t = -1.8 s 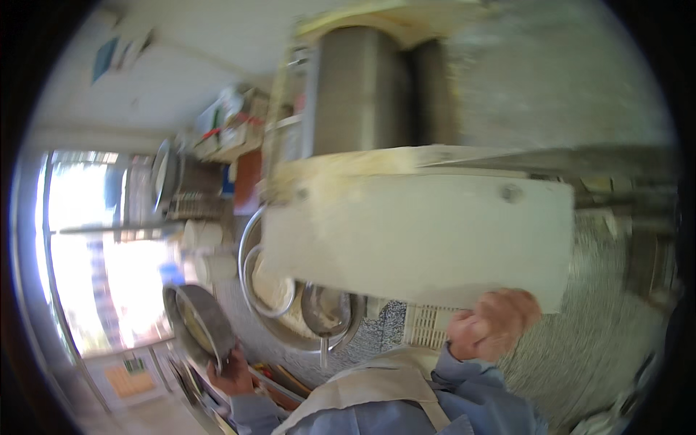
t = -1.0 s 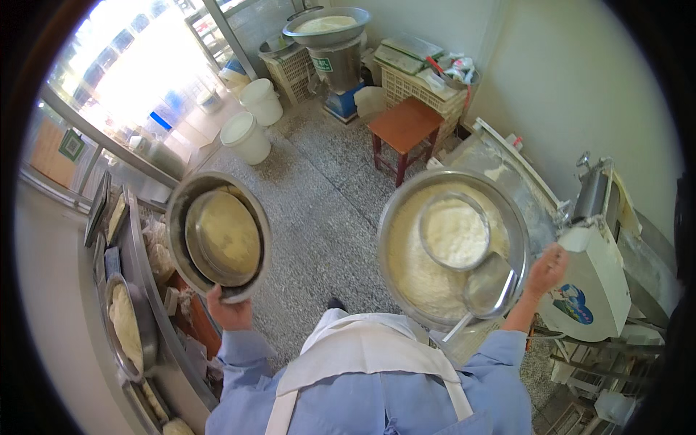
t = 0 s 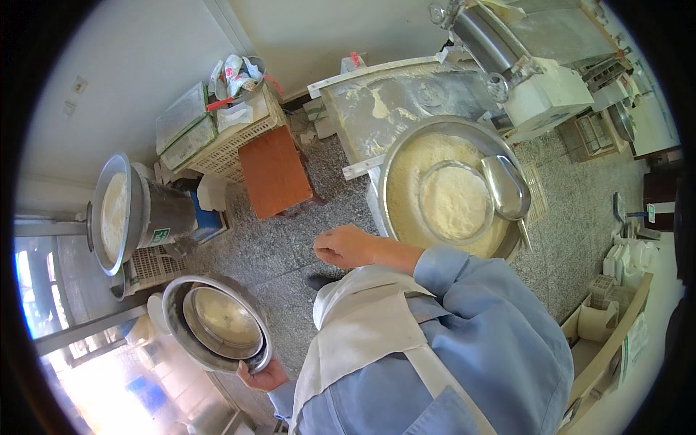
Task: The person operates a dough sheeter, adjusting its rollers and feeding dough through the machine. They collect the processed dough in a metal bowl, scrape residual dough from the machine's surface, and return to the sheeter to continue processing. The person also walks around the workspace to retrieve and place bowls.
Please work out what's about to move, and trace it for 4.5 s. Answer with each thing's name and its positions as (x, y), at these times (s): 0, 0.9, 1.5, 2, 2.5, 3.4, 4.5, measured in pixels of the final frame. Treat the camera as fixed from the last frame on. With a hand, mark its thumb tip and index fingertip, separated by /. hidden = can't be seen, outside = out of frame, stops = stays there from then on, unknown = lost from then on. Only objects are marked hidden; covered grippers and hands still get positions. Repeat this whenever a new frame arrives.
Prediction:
stainless steel bowl: (216, 324) (200, 192) (199, 180) (211, 156) (219, 149) (237, 115) (246, 136)
round metal sieve: (222, 320) (205, 192) (203, 181) (213, 158) (220, 152) (229, 114) (240, 135)
large rectangular metal tray: (413, 107) (413, 111) (397, 134) (383, 150) stops
left hand: (239, 365)/(234, 344) (190, 215)/(190, 212) (187, 197)/(192, 195) (200, 164)/(200, 170) (219, 164)/(226, 176) (232, 133)/(220, 128) (241, 144)/(246, 148)
right hand: (322, 255)/(324, 253) (337, 153)/(343, 150) (308, 169)/(311, 166) (331, 99)/(342, 87) (389, 71)/(399, 65) (383, 136)/(405, 138) (441, 76)/(443, 75)

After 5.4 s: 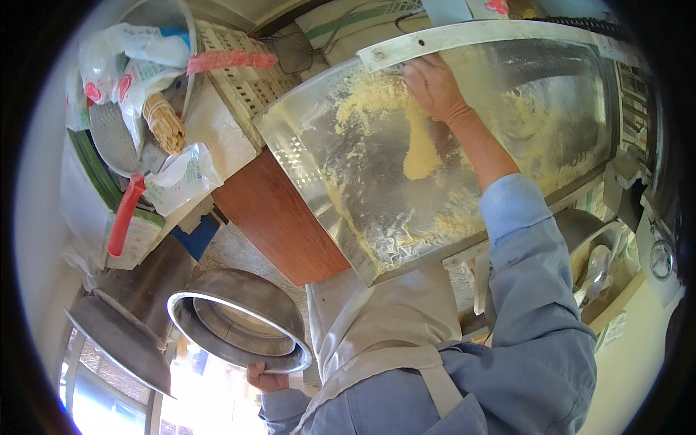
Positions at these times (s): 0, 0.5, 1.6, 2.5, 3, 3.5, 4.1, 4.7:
stainless steel bowl: (239, 320) (254, 320) (245, 293) (252, 296) (246, 318) (245, 311) (253, 306) (258, 314)
round metal sieve: (244, 326) (258, 327) (243, 307) (239, 327) (237, 338) (241, 328) (251, 319) (263, 312)
left hand: (259, 365)/(251, 334) (272, 362)/(263, 334) (253, 344)/(256, 316) (261, 348)/(254, 321) (258, 366)/(252, 336) (257, 366)/(251, 335) (274, 360)/(263, 327) (283, 357)/(274, 335)
right hand: (409, 68)/(401, 54) (329, 124)/(312, 118) (513, 35)/(533, 33) (591, 144)/(590, 155) (487, 175)/(505, 197) (474, 190)/(481, 212) (551, 142)/(562, 155) (513, 95)/(530, 77)

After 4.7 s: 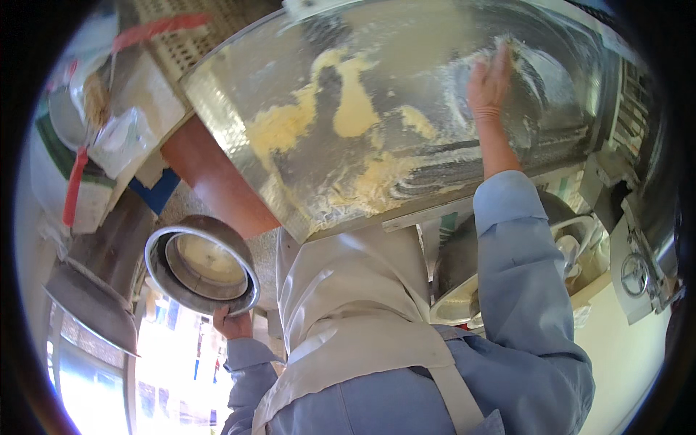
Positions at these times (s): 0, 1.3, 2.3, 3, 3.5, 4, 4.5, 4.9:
stainless steel bowl: (202, 266) (227, 222) (236, 215) (240, 214) (250, 211) (251, 212) stops
round metal sieve: (207, 264) (231, 213) (239, 207) (243, 207) (253, 202) stops
left hand: (223, 309)/(217, 286) (226, 269)/(220, 262) (234, 263)/(224, 252) (239, 263)/(235, 256) (247, 257)/(239, 243) (248, 257)/(240, 241) stops
right hand: (477, 55)/(504, 40) (356, 192)/(318, 169) (508, 86)/(525, 79) (446, 55)/(454, 17) (320, 188)/(281, 163) (408, 193)/(372, 161) (366, 208)/(342, 203) (352, 224)/(335, 236)

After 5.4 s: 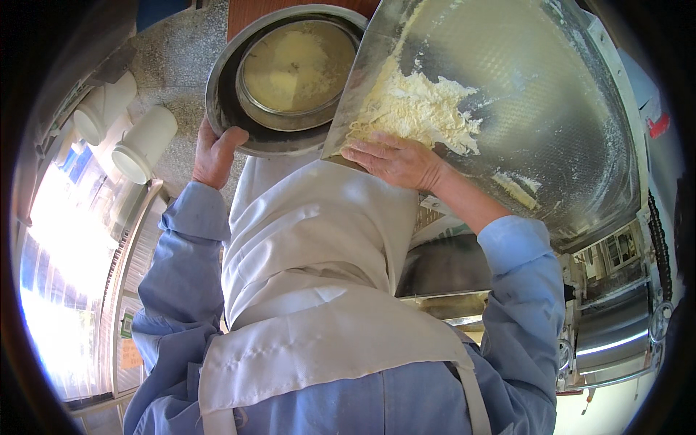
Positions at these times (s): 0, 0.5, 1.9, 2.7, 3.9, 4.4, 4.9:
stainless steel bowl: (284, 82) (284, 81) (300, 91) (298, 102) (303, 96) (299, 98) (306, 106)
round metal sieve: (296, 73) (296, 73) (305, 82) (304, 96) (312, 94) (309, 93) (314, 105)
left hand: (239, 131)/(240, 102) (240, 131)/(242, 103) (259, 140)/(236, 83) (258, 150)/(238, 91) (261, 146)/(246, 87) (252, 147)/(242, 89) (266, 155)/(244, 100)
right hand: (373, 163)/(350, 154) (367, 151)/(352, 141) (336, 93)/(380, 47) (327, 148)/(366, 121) (374, 109)/(377, 117) (532, 182)/(529, 188) (388, 105)/(391, 123)

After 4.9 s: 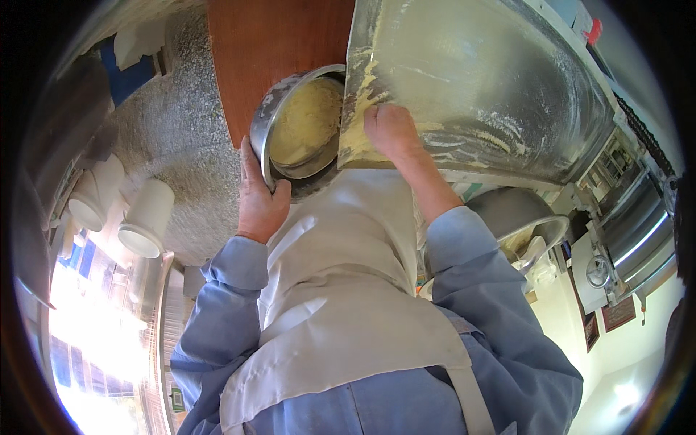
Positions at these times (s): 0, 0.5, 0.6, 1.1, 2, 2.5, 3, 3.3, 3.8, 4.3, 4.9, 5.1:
stainless steel bowl: (301, 129) (304, 132) (304, 132) (304, 130) (305, 131) (307, 134) (307, 134) (309, 130) (249, 134) (229, 145) (451, 213) (484, 214)
round metal sieve: (308, 126) (311, 129) (311, 129) (312, 129) (311, 129) (312, 131) (313, 132) (314, 129) (248, 131) (233, 143) (456, 211) (504, 235)
large rectangular metal tray: (481, 87) (481, 87) (481, 87) (481, 87) (481, 87) (481, 87) (481, 87) (491, 81) (513, 82) (511, 66) stops
left hand: (280, 182)/(244, 139) (285, 181)/(247, 141) (287, 180)/(247, 141) (289, 180)/(247, 139) (291, 178)/(249, 138) (294, 180)/(250, 140) (294, 179)/(251, 140) (290, 175)/(251, 137) (216, 182)/(210, 154) (187, 192)/(194, 163) (388, 244)/(401, 198) (434, 238)/(452, 187)
right hand: (369, 108)/(376, 123) (379, 125)/(389, 138) (369, 128)/(378, 141) (348, 125)/(347, 144) (362, 120)/(374, 126) (354, 132)/(366, 141) (341, 136)/(346, 153) (344, 117)/(364, 122) (388, 109)/(404, 110) (468, 167)/(496, 156) (520, 265)/(521, 258) (523, 252)/(531, 243)

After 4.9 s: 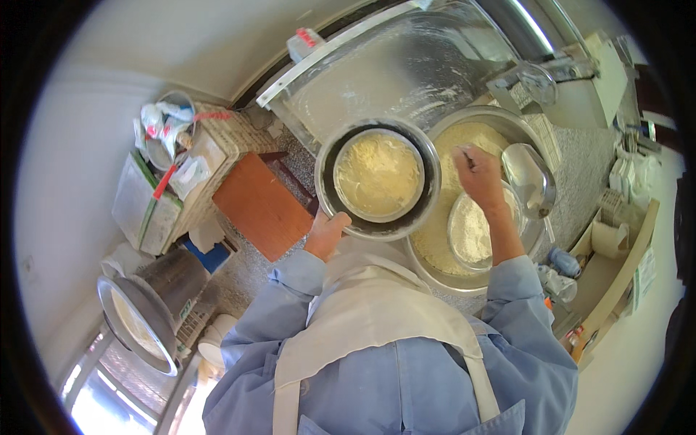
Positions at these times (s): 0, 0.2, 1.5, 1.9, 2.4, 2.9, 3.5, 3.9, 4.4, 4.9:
stainless steel bowl: (376, 178) (390, 159) (433, 115) (437, 120) (440, 115) (440, 120) (439, 121) (440, 123) (431, 141) (429, 147)
round metal sieve: (378, 175) (396, 152) (443, 118) (441, 131) (444, 127) (444, 126) (440, 130) (443, 130) (431, 140) (426, 149)
left hand: (346, 220)/(343, 196) (354, 193)/(351, 166) (384, 110)/(393, 92) (387, 116)/(397, 100) (389, 110)/(401, 99) (391, 113)/(401, 102) (388, 114)/(401, 96) (388, 115)/(401, 94) (391, 127)/(400, 97) (389, 131)/(400, 97)
right hand: (454, 155)/(454, 152) (439, 146)/(441, 136) (481, 141)/(482, 146) (484, 153)/(484, 158) (483, 153)/(483, 159) (486, 154)/(485, 160) (483, 157)/(483, 163) (478, 162)/(475, 170) (472, 158)/(472, 163) (463, 165)/(466, 164)

